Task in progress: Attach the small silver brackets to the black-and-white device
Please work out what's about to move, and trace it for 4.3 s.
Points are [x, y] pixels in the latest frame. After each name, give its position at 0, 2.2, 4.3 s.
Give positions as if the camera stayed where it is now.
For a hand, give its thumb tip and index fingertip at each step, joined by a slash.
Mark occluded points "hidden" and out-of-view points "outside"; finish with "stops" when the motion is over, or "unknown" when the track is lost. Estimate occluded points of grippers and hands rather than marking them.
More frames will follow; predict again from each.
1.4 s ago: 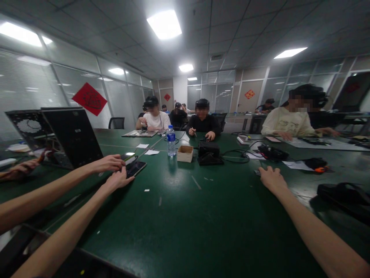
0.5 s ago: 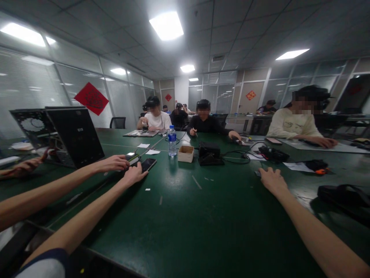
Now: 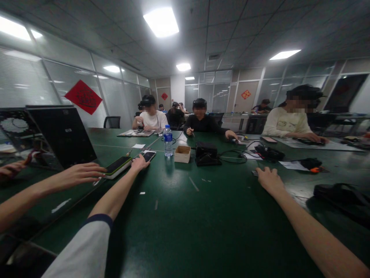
black smartphone: [147, 157] [76, 215] hidden
left hand: [151, 162]/[141, 157] [78, 233]/[68, 209] unknown

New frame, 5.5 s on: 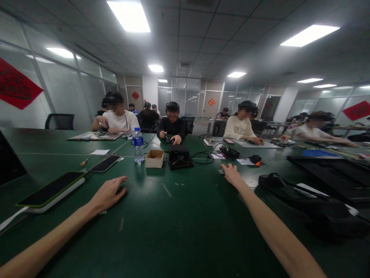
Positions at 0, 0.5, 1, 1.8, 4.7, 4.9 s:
right hand: [227, 174]/[221, 168] [227, 174]/[222, 169] [228, 174]/[222, 166] [229, 172]/[236, 169] unknown

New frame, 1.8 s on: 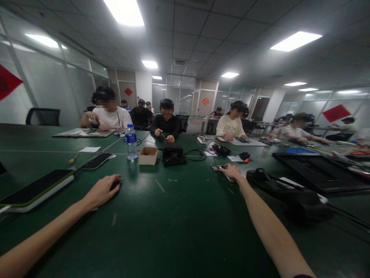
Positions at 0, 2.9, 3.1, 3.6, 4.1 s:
black-and-white device: [227, 173] hidden [232, 171] [226, 175] [215, 179]

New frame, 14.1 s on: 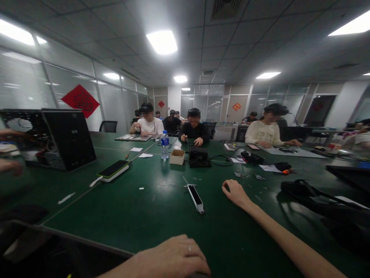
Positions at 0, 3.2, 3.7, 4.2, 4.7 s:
right hand: [223, 187]/[223, 187] [248, 173]/[251, 169] [235, 170]/[241, 168] [232, 171]/[235, 168] [222, 182]/[221, 179]

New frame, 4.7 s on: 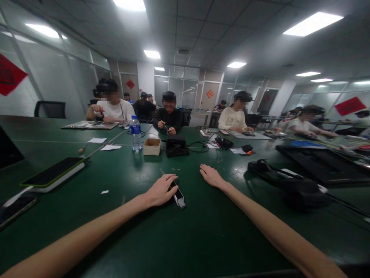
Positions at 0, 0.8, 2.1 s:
left hand: [178, 187]/[179, 178] [174, 190]/[179, 175] [166, 189]/[166, 179]
right hand: [200, 171]/[198, 167] [221, 161]/[228, 158] [199, 177]/[195, 172]

